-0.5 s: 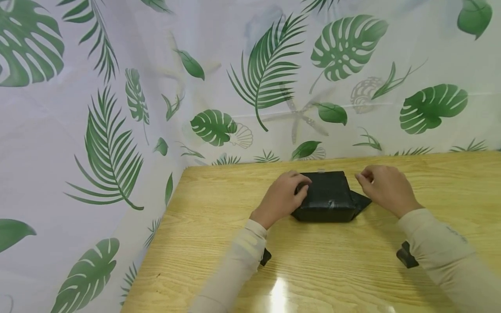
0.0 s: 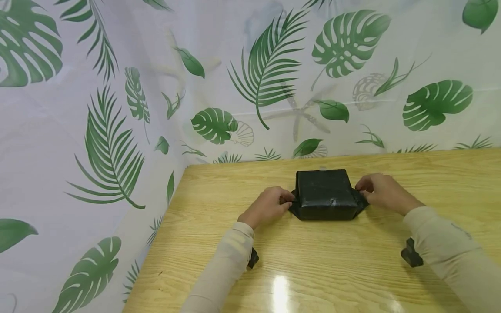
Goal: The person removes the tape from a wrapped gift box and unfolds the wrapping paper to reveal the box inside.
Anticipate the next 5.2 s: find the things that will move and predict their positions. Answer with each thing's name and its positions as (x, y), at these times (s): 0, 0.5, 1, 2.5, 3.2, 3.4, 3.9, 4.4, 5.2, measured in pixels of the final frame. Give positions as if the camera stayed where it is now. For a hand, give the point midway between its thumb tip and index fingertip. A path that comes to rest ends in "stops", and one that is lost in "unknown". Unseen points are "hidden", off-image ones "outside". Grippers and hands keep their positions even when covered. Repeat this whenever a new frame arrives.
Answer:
black wrapping paper: (326, 196) (326, 196) (326, 195) (329, 214) (329, 220) (330, 223) (331, 228) stops
left hand: (298, 198) (299, 199) (297, 199) (297, 212) (298, 216) (298, 214) (296, 228) (298, 223) (299, 217)
right hand: (356, 188) (359, 192) (357, 192) (363, 203) (361, 209) (360, 209) (360, 218) (363, 227) (358, 220)

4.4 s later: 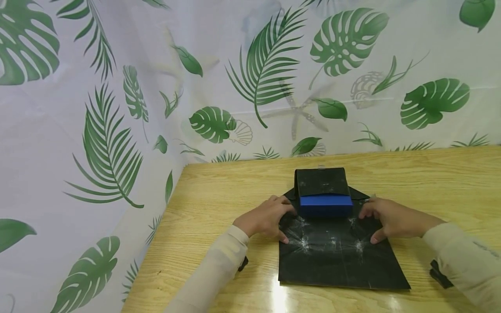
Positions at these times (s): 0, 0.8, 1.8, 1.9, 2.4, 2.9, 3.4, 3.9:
black wrapping paper: (330, 230) (330, 228) (330, 230) (330, 230) (330, 231) (331, 241) stops
left hand: (297, 221) (298, 215) (297, 214) (297, 213) (297, 206) (297, 215) (299, 208) (297, 201)
right hand: (361, 225) (356, 218) (356, 213) (355, 212) (350, 205) (353, 214) (350, 206) (349, 201)

